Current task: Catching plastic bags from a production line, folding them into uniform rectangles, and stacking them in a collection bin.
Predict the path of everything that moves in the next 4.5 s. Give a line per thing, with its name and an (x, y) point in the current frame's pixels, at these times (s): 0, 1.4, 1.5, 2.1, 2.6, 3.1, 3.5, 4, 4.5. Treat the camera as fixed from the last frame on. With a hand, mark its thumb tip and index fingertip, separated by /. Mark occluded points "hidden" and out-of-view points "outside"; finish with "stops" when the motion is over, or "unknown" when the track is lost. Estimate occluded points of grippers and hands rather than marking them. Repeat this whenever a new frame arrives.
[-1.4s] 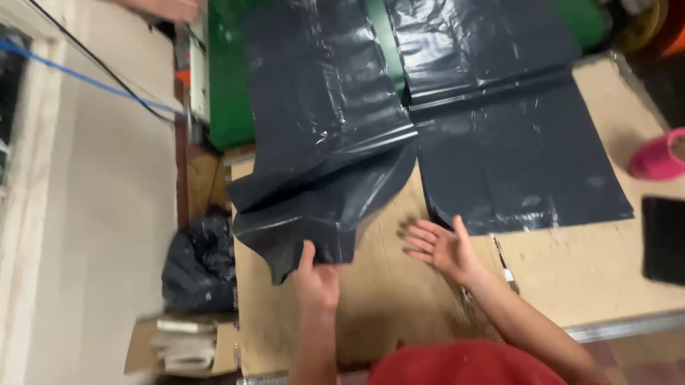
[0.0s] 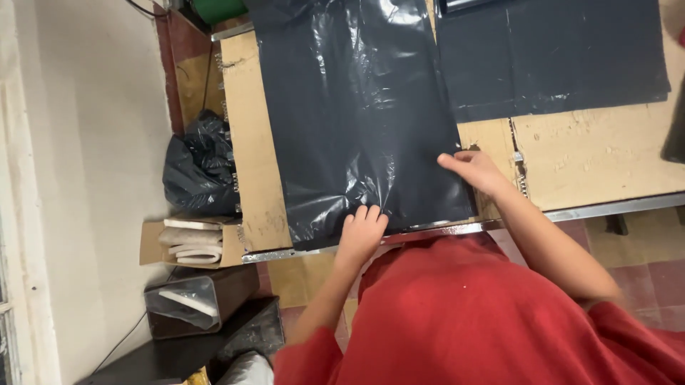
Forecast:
black plastic bag: (359, 102) (371, 96) (372, 95) (367, 89) (367, 127) (376, 146) (385, 151) (391, 157) (340, 170)
left hand: (380, 222)/(379, 226) (272, 78)/(263, 84) (290, 89)/(275, 94) (302, 84)/(285, 68) (273, 115)/(313, 110) (301, 162)/(278, 157) (351, 229)/(346, 230) (333, 147)/(354, 157) (292, 167)/(284, 171)
right hand: (439, 160)/(455, 160) (421, 20)/(429, 14) (419, 20)/(427, 14) (393, 4)/(416, 1) (446, 107)/(436, 100) (471, 172)/(453, 156) (373, 229)/(355, 196) (426, 180)/(422, 182) (527, 133)/(518, 133)

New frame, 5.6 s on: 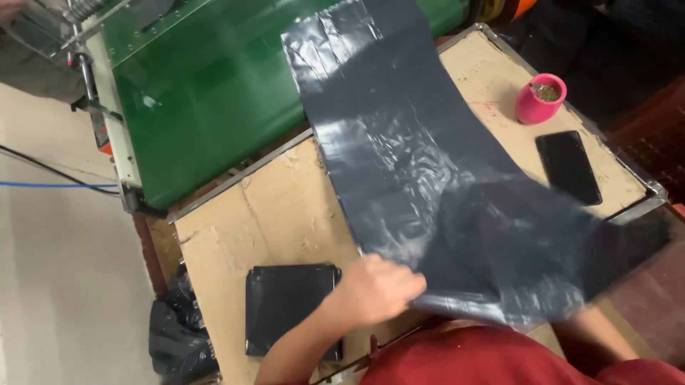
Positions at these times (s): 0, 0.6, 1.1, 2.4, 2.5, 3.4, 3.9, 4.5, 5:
black plastic bag: (428, 187) (414, 191) (410, 189) (422, 216) (423, 216) (472, 210) (475, 210) (478, 213) (328, 281)
left hand: (408, 289)/(421, 284) (302, 151)/(307, 151) (326, 166)/(320, 170) (324, 203)/(328, 209) (336, 209)/(326, 211) (402, 173)/(422, 203) (431, 190)/(412, 188) (432, 203)/(426, 194) (273, 310)/(257, 306)
right hand: (500, 225)/(497, 220) (479, 159)/(482, 149) (456, 137)/(473, 131) (502, 213)/(489, 207) (506, 214)/(491, 208) (493, 248)/(484, 252) (507, 233)/(493, 235) (498, 238)/(502, 235) (362, 282)/(360, 268)

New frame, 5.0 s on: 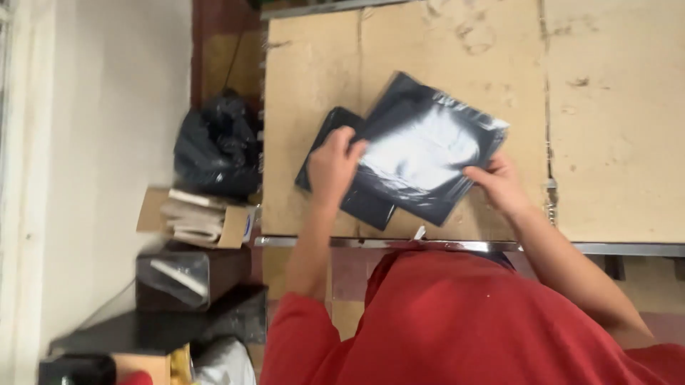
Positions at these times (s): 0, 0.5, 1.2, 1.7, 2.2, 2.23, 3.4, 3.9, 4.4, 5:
black plastic bag: (428, 148) (369, 166) (515, 172) outside outside outside outside stops
left hand: (365, 144)/(352, 131) (327, 145)/(303, 140) (609, 167)/(630, 154) outside outside outside (614, 216)/(612, 209) (422, 176)/(422, 171) (408, 157)/(407, 156) (412, 155)/(409, 159)
right hand: (459, 167)/(465, 154) (397, 180)/(402, 170) (632, 209)/(631, 182) outside outside outside outside (552, 160)/(568, 138) outside outside

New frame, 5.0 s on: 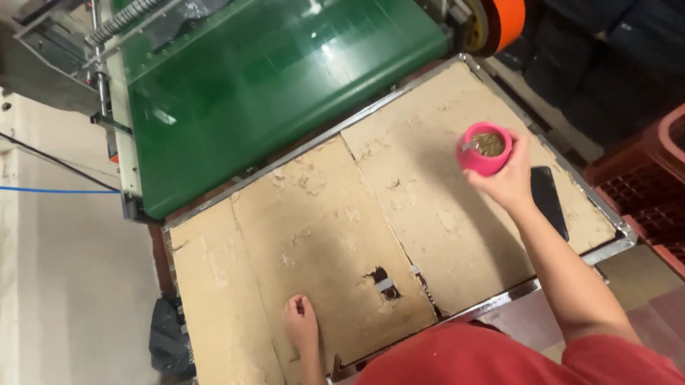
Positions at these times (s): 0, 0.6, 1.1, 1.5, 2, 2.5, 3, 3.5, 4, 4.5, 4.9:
pink mate cup with straw: (484, 149) (505, 328) (502, 324) (499, 254) (507, 219) (626, 204) (523, 138) stops
black plastic bag: hidden hidden hidden hidden (340, 46) (378, 95) (378, 203) (405, 219) (388, 171) (405, 201) (407, 213)
left hand: (303, 299)/(305, 301) (305, 298)/(306, 303) (338, 215)/(345, 214) (350, 125)/(369, 132) (350, 112)/(362, 116) (386, 146)/(387, 148) (333, 314)/(350, 309) (346, 307)/(363, 321) (334, 209)/(312, 205) (353, 286)/(346, 291) (420, 227)/(409, 199)
right hand: (466, 172)/(500, 134) outside/(501, 276) (520, 380)/(490, 267) (514, 269)/(495, 187) (505, 227)/(508, 148) (591, 227)/(621, 153) (508, 151)/(544, 122) (588, 296)/(512, 244) (452, 187)/(464, 180) (501, 245)/(514, 230) (421, 137)/(407, 114)

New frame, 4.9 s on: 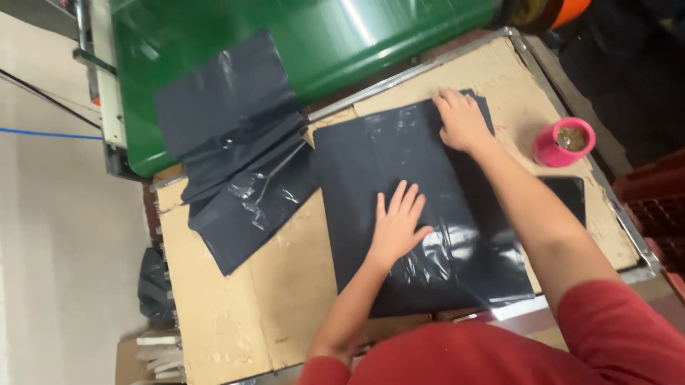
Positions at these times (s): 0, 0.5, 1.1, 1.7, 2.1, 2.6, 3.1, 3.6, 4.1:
black plastic bag: (417, 209) (419, 228) (421, 250) (446, 258) (475, 247) (476, 248) (479, 239) stops
black plastic bag: (238, 152) (238, 152) (238, 152) (238, 152) (238, 152) (238, 152) (239, 158) (201, 208) (212, 342)
left hand: (431, 230)/(423, 198) (330, 174)/(371, 171) (336, 240)/(321, 229) (422, 332)/(418, 325) (418, 237)/(407, 235) (340, 244)/(331, 232) (236, 281)/(227, 275) (323, 274)/(322, 259) outside
right hand: (445, 127)/(434, 98) (440, 153)/(444, 137) (490, 298)/(479, 287) (414, 332)/(409, 318) (496, 291)/(489, 287) (409, 233)/(423, 219) (293, 148)/(302, 141) (238, 223)/(241, 215) (368, 374)/(365, 349)

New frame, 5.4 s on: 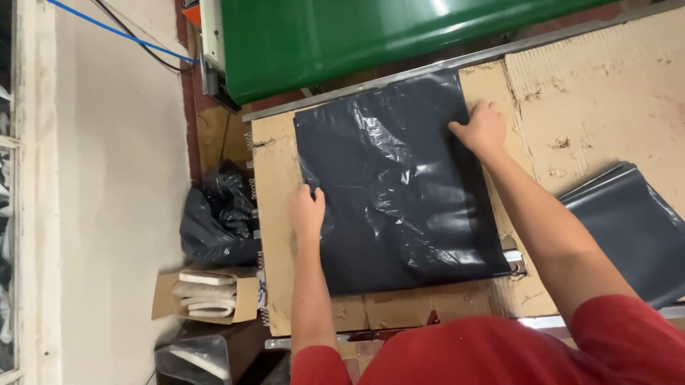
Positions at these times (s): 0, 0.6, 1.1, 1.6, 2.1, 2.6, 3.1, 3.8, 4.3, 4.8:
black plastic bag: (398, 184) (396, 186) (401, 240) (413, 250) (427, 270) (445, 263) outside outside outside outside
left hand: (316, 188)/(313, 198) (364, 173)/(369, 169) (295, 200)/(312, 195) (356, 292)/(351, 292) (365, 227)/(382, 247) (391, 237)/(376, 233) (591, 216)/(560, 202) (624, 211)/(608, 194) outside outside
right hand: (454, 127)/(472, 119) (423, 111)/(429, 103) (498, 243)/(482, 244) (394, 296)/(384, 280) (456, 291)/(452, 302) (464, 272)/(458, 271) (669, 291)/outside outside outside outside

